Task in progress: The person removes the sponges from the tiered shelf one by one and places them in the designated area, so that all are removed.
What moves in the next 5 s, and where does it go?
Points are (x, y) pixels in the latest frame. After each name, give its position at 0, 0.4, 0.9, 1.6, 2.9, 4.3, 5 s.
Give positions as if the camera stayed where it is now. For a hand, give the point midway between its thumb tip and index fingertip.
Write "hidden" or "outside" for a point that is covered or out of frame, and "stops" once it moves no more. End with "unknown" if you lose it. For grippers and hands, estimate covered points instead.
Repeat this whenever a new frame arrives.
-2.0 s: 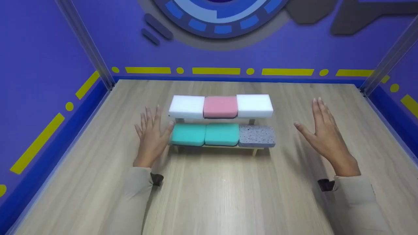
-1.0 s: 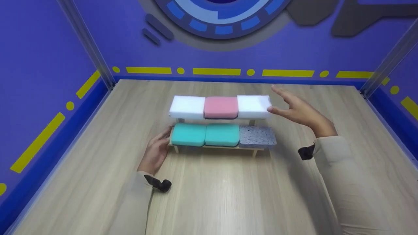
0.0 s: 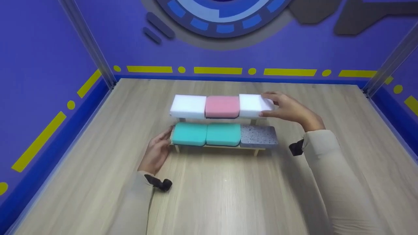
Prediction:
white sponge: (257, 105) (260, 104) (267, 103) (280, 103) (289, 116) (287, 122) (288, 123)
right hand: (263, 107) (267, 107) (274, 106) (287, 106) (295, 119) (292, 126) (293, 121)

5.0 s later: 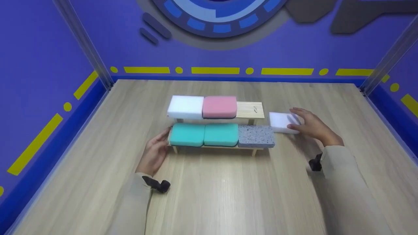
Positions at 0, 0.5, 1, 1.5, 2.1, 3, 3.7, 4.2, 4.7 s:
right hand: (291, 120) (289, 112) (282, 104) (272, 102) (254, 102) (230, 107) stops

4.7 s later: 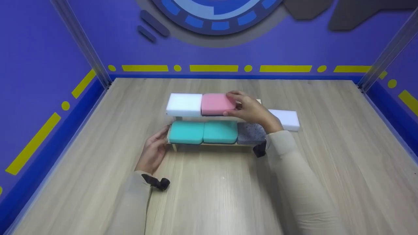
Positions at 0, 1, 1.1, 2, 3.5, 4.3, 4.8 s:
pink sponge: (219, 104) (220, 104) (221, 103) (232, 101) (261, 101) (271, 101) (278, 101)
right hand: (228, 107) (229, 105) (229, 105) (241, 103) (270, 104) (280, 105) (287, 105)

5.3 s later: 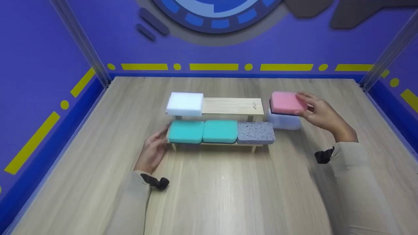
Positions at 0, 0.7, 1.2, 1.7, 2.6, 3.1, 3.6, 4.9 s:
pink sponge: (289, 103) (298, 106) (307, 107) (315, 110) (315, 118) (315, 119) (314, 120) (311, 121)
right hand: (297, 106) (307, 110) (315, 110) (323, 112) (326, 119) (323, 122) (322, 124) (317, 115)

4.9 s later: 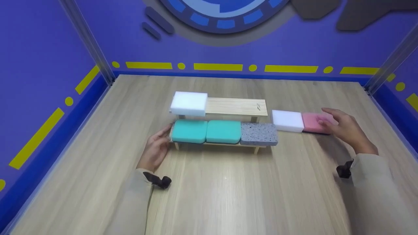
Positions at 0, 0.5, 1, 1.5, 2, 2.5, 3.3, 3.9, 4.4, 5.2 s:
right hand: (322, 118) (311, 112) (295, 106) (278, 104) (259, 105) (240, 105) (221, 105) (211, 104) (203, 107) (206, 106)

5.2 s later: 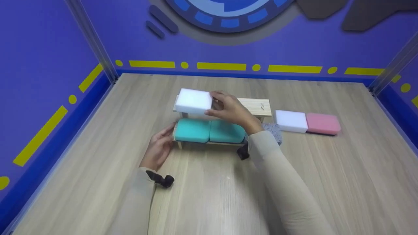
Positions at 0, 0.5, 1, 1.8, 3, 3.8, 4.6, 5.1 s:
white sponge: (194, 101) (198, 101) (206, 100) (223, 100) (253, 102) (268, 105) (280, 108) (290, 110)
right hand: (210, 106) (214, 105) (223, 104) (241, 104) (270, 108) (285, 110) (298, 113) (307, 115)

